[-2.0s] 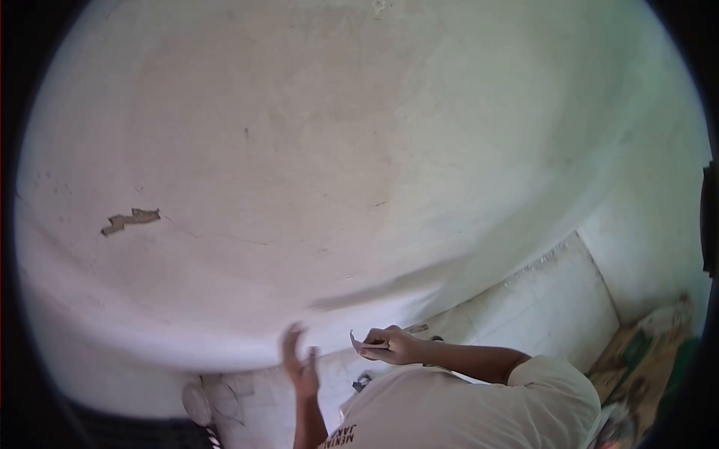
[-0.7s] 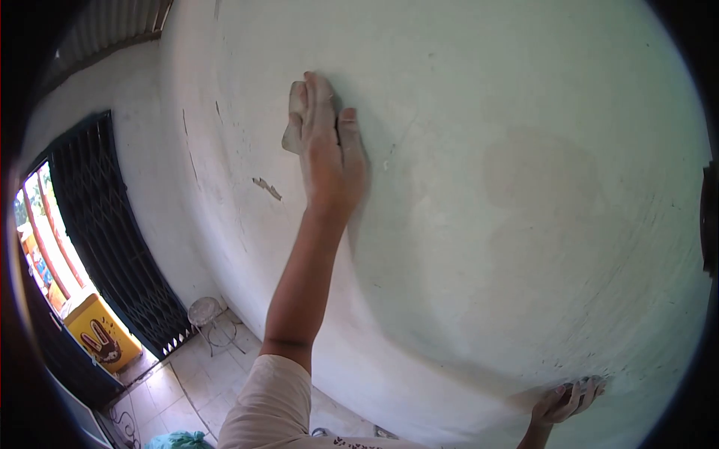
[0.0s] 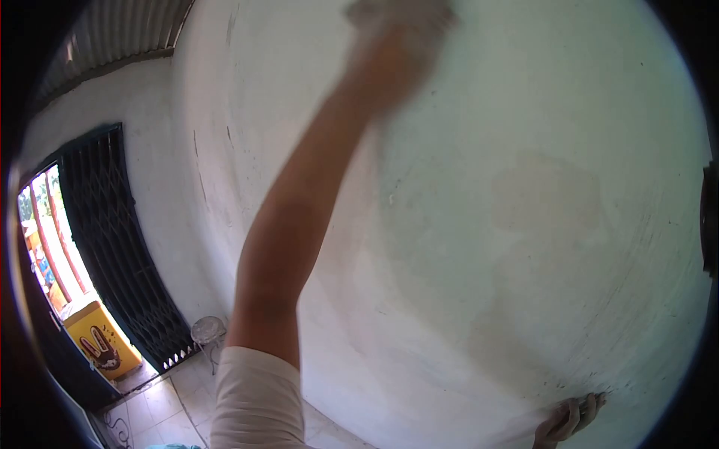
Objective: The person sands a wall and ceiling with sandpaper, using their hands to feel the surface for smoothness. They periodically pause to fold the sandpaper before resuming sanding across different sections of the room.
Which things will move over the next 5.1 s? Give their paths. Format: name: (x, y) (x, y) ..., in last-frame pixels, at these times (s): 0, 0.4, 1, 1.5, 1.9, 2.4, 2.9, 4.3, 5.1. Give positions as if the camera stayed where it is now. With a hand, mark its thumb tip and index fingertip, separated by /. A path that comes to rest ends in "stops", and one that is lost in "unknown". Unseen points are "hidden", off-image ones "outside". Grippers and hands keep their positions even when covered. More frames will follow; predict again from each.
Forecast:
folded sheet of sandpaper: (393, 13) (318, 131) (302, 319) (340, 403) (325, 390) (334, 337) (425, 77) (413, 189) (373, 245)
left hand: (447, 31)/(445, 5) (366, 148)/(363, 103) (310, 328)/(296, 309) (336, 408)/(340, 405) (312, 383)/(324, 386) (292, 374)/(304, 372) (283, 368)/(294, 366) (293, 375)/(306, 371) (285, 381)/(302, 372)
right hand: (564, 409)/(577, 397) (563, 408)/(573, 399) (559, 408)/(580, 394) (349, 418)/(361, 398) (325, 399)/(331, 392) (324, 353)/(327, 339) (428, 130)/(425, 92) (379, 266)/(379, 228) (379, 268)/(360, 248)

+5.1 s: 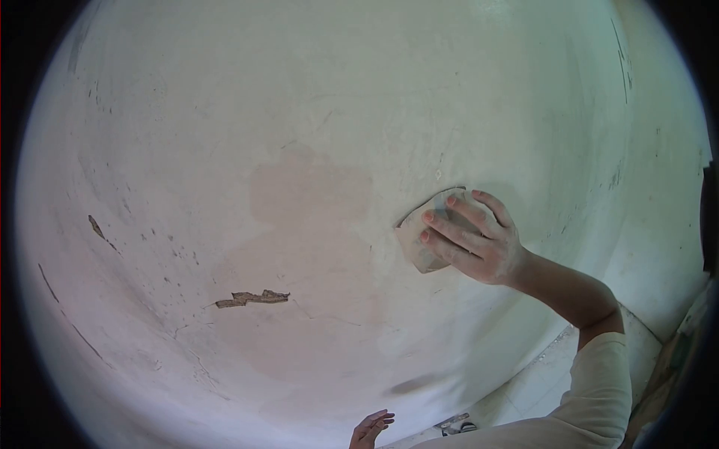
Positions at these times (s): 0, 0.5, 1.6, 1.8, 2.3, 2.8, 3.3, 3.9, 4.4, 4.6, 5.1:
folded sheet of sandpaper: (429, 229) (453, 188) (447, 173) (450, 246) (417, 402) (487, 373) (456, 315) (485, 229) (485, 233) (390, 224) (348, 284)
left hand: (395, 439)/(390, 420) (386, 423)/(392, 412) (395, 409)/(401, 399) (399, 409)/(405, 399) (422, 416)/(414, 399) (491, 384)/(485, 378) (462, 328)/(457, 299) (481, 239)/(485, 210) (482, 244)/(486, 216) (418, 218)/(392, 195) (375, 269)/(347, 252)
right hand: (443, 245)/(429, 237) (452, 215)/(440, 175) (447, 200)/(435, 161) (448, 269)/(434, 236) (429, 411)/(411, 406) (501, 376)/(486, 375) (569, 250)/(564, 244) (574, 239)/(569, 233) (569, 238)/(567, 225) (565, 240)/(563, 228) (562, 242)/(560, 232)

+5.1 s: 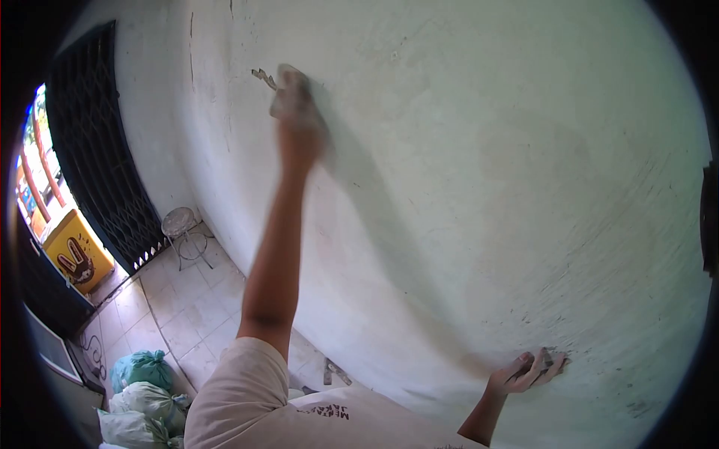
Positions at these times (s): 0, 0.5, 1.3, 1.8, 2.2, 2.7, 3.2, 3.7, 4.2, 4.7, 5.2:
folded sheet of sandpaper: (288, 94) (284, 175) (354, 240) (321, 221) (287, 197) (277, 183) (271, 139) (247, 83) (235, 58) (271, 231) (314, 336)
left hand: (317, 106)/(314, 82) (310, 199)/(303, 173) (357, 260)/(363, 244) (334, 246)/(326, 216) (290, 196)/(277, 170) (287, 206)/(276, 177) (275, 160)/(270, 127) (251, 102)/(247, 78) (241, 79)/(238, 59) (275, 245)/(273, 226) (307, 323)/(316, 334)
right hand: (531, 359)/(545, 348) (527, 358)/(542, 346) (524, 353)/(541, 345) (500, 307)/(536, 301) (465, 293)/(497, 285) (438, 286)/(472, 281) (437, 286)/(470, 282) (424, 294)/(457, 291) (422, 294)/(457, 294) (411, 297)/(448, 304) (320, 337)/(343, 333)

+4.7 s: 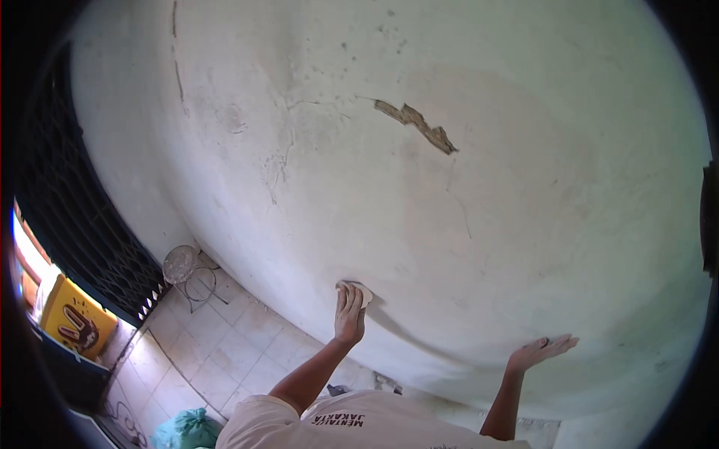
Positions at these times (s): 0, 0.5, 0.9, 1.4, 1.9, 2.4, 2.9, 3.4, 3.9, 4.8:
folded sheet of sandpaper: (355, 294) (422, 382) (445, 393) (497, 397) (560, 378) (628, 381) (610, 372) (608, 370) (605, 369) (574, 393)
left hand: (364, 308)/(358, 288) (414, 373)/(420, 379) (441, 381)/(444, 388) (469, 385)/(463, 387) (494, 388)/(487, 390) (498, 381)/(492, 383) (505, 385)/(500, 386) (503, 388)/(497, 390) stops
right hand: (545, 338)/(570, 335) (444, 386)/(457, 373) (450, 386)/(438, 384) (500, 389)/(495, 387) (565, 373)/(560, 371) (628, 379)/(624, 373) (614, 370)/(611, 366) (611, 372)/(606, 370) (606, 374)/(602, 370) (583, 383)/(577, 382)

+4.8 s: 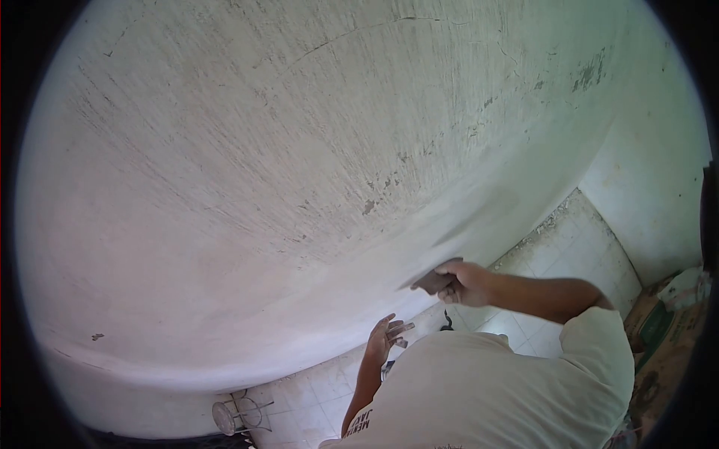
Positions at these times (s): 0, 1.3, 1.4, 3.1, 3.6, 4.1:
folded sheet of sandpaper: (436, 277) (465, 193) (437, 278) hidden hidden (418, 259)
right hand: (438, 254)/(428, 261) (460, 200)/(441, 205) (438, 263)/(426, 268) unknown

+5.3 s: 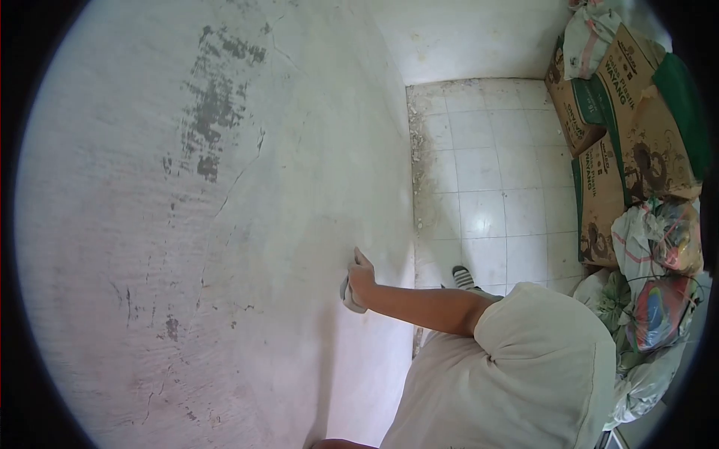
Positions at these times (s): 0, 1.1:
folded sheet of sandpaper: (352, 295) (363, 282)
left hand: (356, 397)/(366, 385) (353, 289)/(354, 283)
right hand: (352, 265)/(358, 249) (377, 217)/(382, 228)

